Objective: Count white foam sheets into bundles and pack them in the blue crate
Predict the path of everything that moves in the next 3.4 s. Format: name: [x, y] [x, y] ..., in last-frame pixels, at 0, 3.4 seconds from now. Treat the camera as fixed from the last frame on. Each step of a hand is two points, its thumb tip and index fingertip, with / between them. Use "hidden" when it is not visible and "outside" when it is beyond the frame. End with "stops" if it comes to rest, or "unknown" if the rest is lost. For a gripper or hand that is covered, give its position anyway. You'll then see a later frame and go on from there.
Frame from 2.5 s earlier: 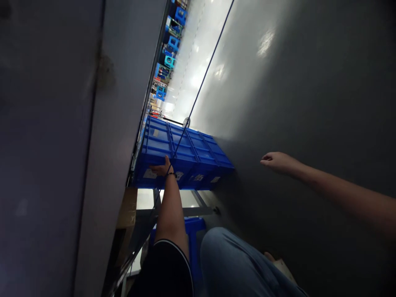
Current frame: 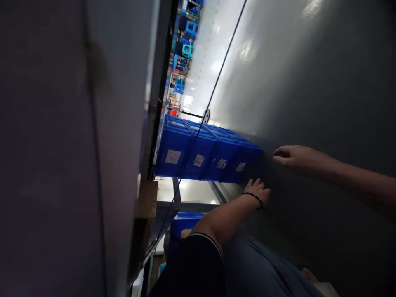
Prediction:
left hand: [270, 199]/[270, 191] outside

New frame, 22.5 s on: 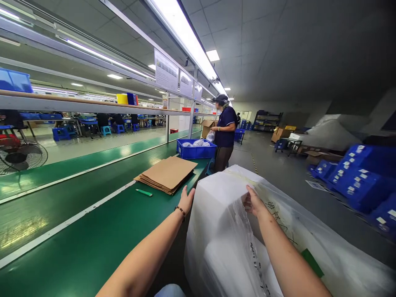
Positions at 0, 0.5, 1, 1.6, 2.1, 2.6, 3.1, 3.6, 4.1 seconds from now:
stack of white foam sheets: [220, 198] [226, 200] [232, 202] [232, 202] [233, 204] [248, 217] [258, 230] [367, 269] [136, 223]
left hand: [196, 192]/[190, 187] [203, 189]/[200, 189] [216, 198]/[205, 182] [247, 224]/[229, 198] [220, 198]/[222, 190] [252, 209]/[238, 198] [279, 251]/[266, 229] [337, 269]/[322, 228] [117, 244]/[105, 196]
right hand: [246, 187]/[241, 194] [248, 190]/[246, 201] [257, 194]/[254, 192] [250, 185]/[247, 187] [259, 202]/[245, 213] [263, 230]/[253, 220] [272, 254]/[259, 241] outside/[356, 281] unknown

